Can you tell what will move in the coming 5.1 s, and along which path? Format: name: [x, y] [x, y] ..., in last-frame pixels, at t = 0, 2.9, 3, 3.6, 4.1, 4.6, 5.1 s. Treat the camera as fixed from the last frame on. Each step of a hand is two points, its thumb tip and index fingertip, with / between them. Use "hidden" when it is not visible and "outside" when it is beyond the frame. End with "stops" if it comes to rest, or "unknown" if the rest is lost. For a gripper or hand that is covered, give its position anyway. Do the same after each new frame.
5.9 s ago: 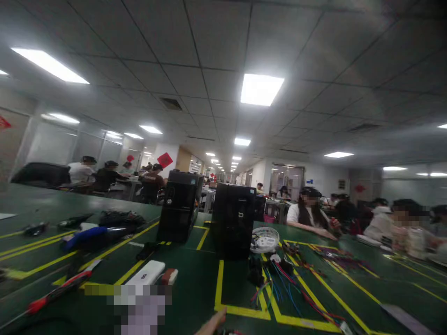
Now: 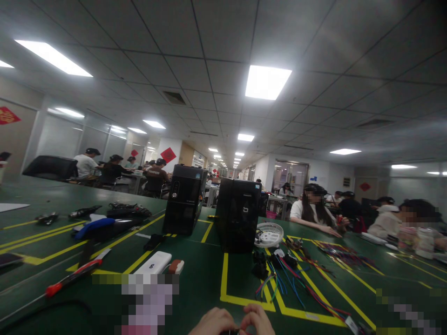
black connector with colored wires: [232, 332] [237, 325] [236, 325] [248, 326] [338, 328] [344, 325] [344, 322]
left hand: outside [221, 331]/[230, 302] [221, 332]/[229, 302] outside/[231, 303] outside/[232, 318] [221, 334]/[232, 319] [221, 334]/[232, 323]

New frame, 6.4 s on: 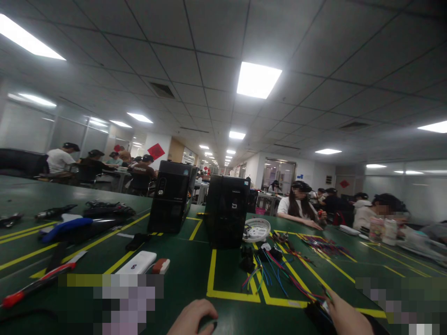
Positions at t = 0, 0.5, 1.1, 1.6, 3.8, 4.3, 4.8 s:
left hand: [206, 329]/[217, 321] [207, 328]/[217, 321] [206, 329]/[217, 323] [207, 329]/[217, 322] outside/[229, 331] outside outside/[226, 334]
right hand: [330, 298]/[324, 295] [333, 300]/[324, 299] [333, 304]/[323, 305] [331, 308]/[314, 303] unknown

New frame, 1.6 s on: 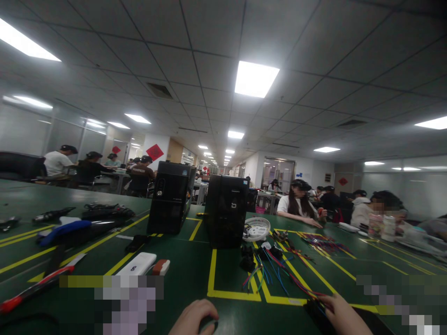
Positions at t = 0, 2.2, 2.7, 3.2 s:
left hand: [207, 328]/[218, 322] outside/[230, 330] outside/[228, 334] outside/[227, 334]

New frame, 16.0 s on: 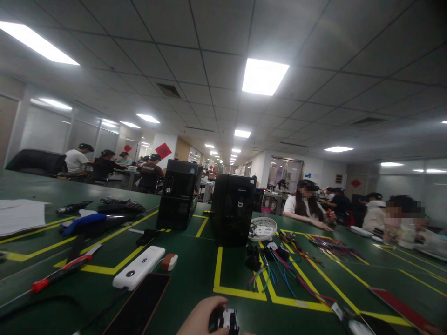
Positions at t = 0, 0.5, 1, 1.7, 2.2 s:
black connector with colored wires: [226, 321] [229, 321] [241, 326] [329, 313] [333, 305]
left hand: outside/[226, 302] outside/[230, 300] [231, 316]/[233, 302] outside/[235, 305] outside/[236, 316]

